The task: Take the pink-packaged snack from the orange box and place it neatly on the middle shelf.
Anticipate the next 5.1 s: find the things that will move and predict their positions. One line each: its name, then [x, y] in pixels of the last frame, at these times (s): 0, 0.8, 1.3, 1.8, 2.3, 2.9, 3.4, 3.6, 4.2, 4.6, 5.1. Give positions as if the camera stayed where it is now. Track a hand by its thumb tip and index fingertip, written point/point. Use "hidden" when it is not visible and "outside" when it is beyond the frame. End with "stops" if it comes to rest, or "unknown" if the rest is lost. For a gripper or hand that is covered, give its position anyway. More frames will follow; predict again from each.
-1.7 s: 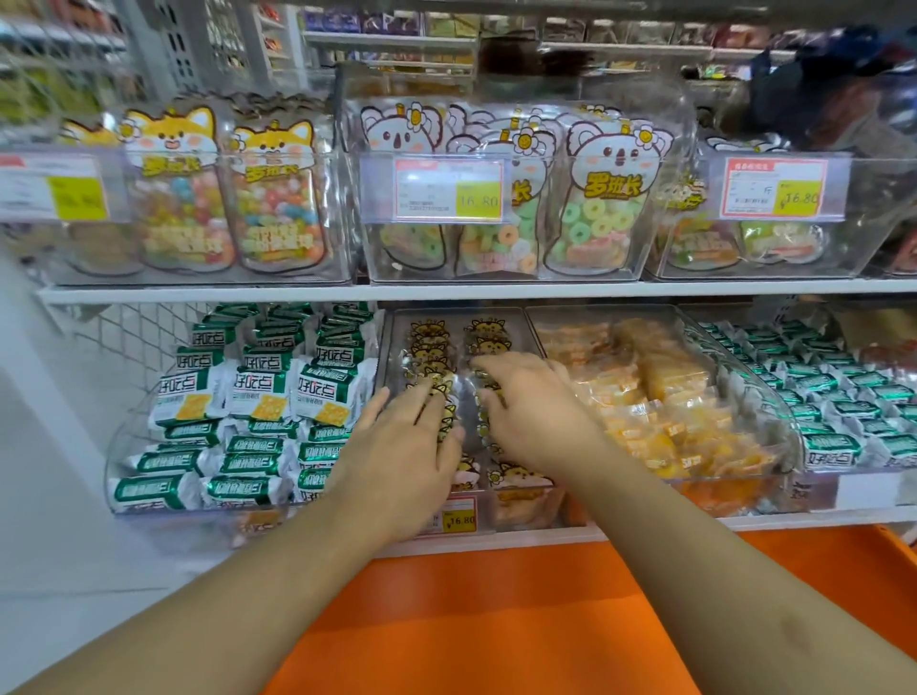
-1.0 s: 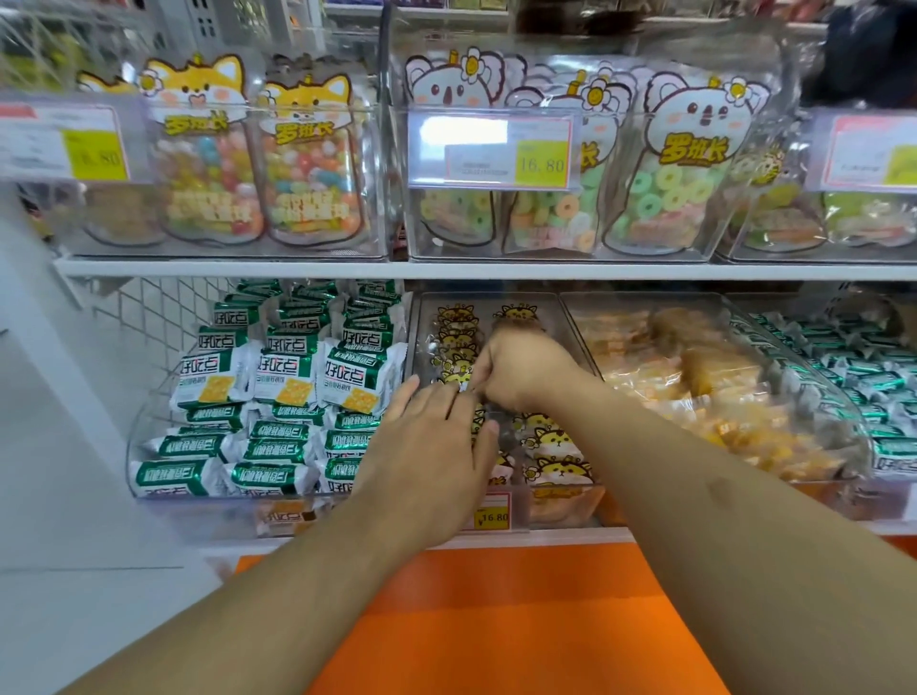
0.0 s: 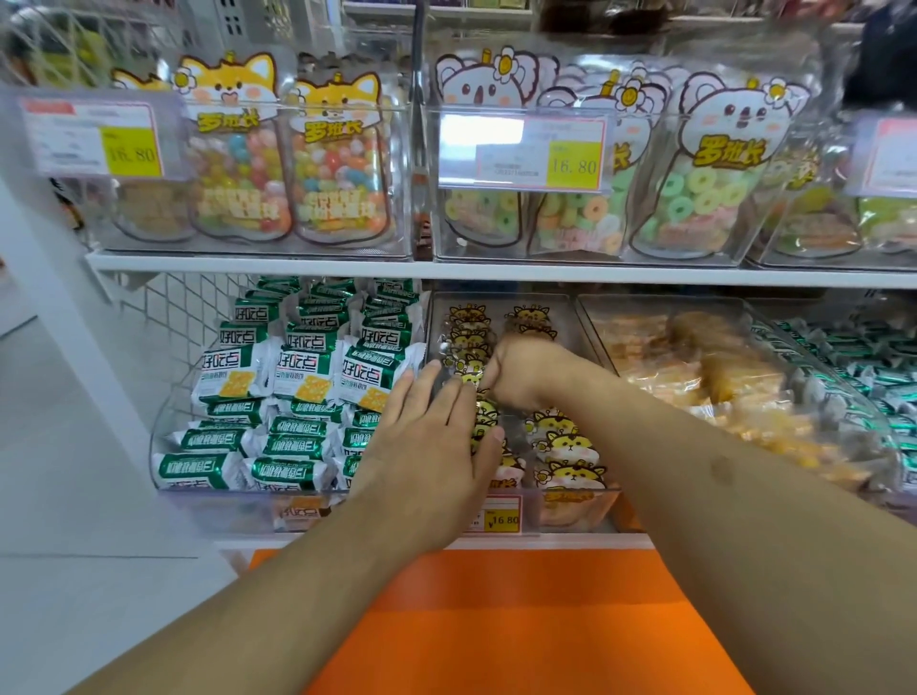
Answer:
left hand: [501, 421]/[473, 373] [501, 419]/[473, 369] [499, 422]/[471, 374] [500, 423]/[473, 382] [501, 424]/[472, 377] [526, 417]/[500, 361] [534, 425]/[504, 365] [470, 447]/[457, 380] [272, 405]/[266, 378] [266, 410]/[274, 390] [282, 412]/[290, 383]
right hand: [495, 385]/[494, 400] [493, 370]/[483, 360] [494, 372]/[479, 349] [476, 361]/[478, 343] [486, 363]/[475, 358] [555, 423]/[557, 379] [562, 425]/[562, 377] [515, 427]/[512, 380] [366, 393]/[353, 339] [362, 391]/[354, 333] [309, 379]/[312, 331]

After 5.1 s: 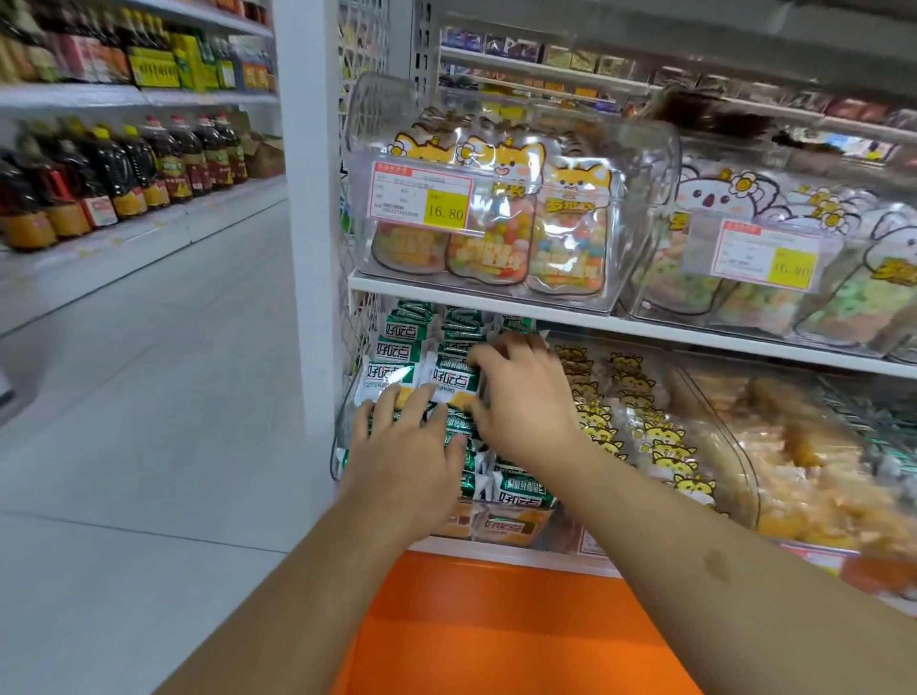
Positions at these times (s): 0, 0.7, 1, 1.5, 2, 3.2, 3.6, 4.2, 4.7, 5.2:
left hand: [460, 427]/[448, 400] [462, 423]/[458, 393] [464, 423]/[460, 392] [457, 397]/[453, 363] [469, 389]/[456, 328] [474, 343]/[459, 315] [473, 346]/[452, 327] [485, 322]/[474, 309] [469, 328]/[460, 298] [462, 335]/[452, 302]
right hand: [466, 399]/[471, 356] [528, 419]/[531, 365] [533, 419]/[534, 366] [516, 405]/[531, 345] [502, 404]/[523, 346] [513, 348]/[523, 320] [506, 348]/[513, 323] [511, 337]/[511, 322] [507, 338]/[509, 311] [492, 346]/[491, 320]

